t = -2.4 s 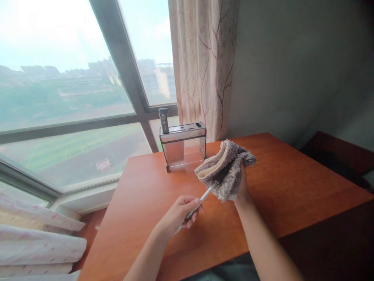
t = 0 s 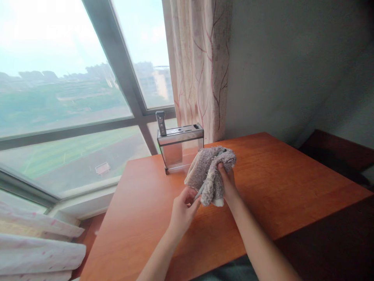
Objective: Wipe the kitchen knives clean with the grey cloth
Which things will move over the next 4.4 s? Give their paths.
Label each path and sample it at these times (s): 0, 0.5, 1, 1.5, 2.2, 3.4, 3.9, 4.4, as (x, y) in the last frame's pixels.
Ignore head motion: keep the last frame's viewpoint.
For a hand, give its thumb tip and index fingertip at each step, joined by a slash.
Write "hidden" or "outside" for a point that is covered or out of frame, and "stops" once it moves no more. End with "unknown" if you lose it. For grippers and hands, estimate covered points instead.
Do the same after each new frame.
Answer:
grey fluffy cloth: (210, 173) (213, 172) (212, 172) (211, 172) (207, 172) (218, 171) (217, 171) (208, 177)
knife-like sharpening steel with dark handle: (200, 192) (203, 185) (204, 188) (203, 191) (196, 188) (205, 191) (201, 190) (201, 201)
left hand: (202, 197)/(198, 201) (198, 194)/(198, 206) (201, 196)/(199, 203) (200, 198)/(203, 212) (195, 196)/(197, 191) (200, 198)/(201, 209) (198, 198)/(199, 205) (200, 198)/(201, 213)

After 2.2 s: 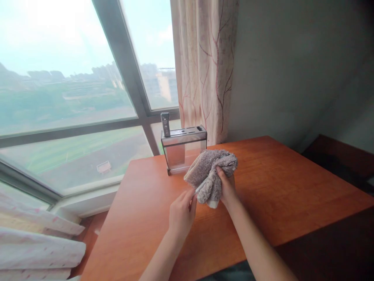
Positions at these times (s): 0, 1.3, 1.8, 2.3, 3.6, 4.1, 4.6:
grey fluffy cloth: (210, 174) (221, 173) (220, 173) (211, 179) hidden (203, 186) (204, 190)
knife-like sharpening steel with dark handle: (199, 190) (208, 193) (204, 192) (204, 202) (201, 186) (202, 187) (204, 198)
left hand: (197, 197)/(199, 193) (203, 199)/(204, 211) (201, 200)/(201, 207) (203, 200)/(204, 215) (198, 195)/(198, 207) (197, 195)/(202, 205) (199, 201)/(205, 218)
right hand: (217, 168)/(217, 165) (230, 164)/(226, 160) (228, 163)/(223, 161) (221, 171)/(210, 170) unknown

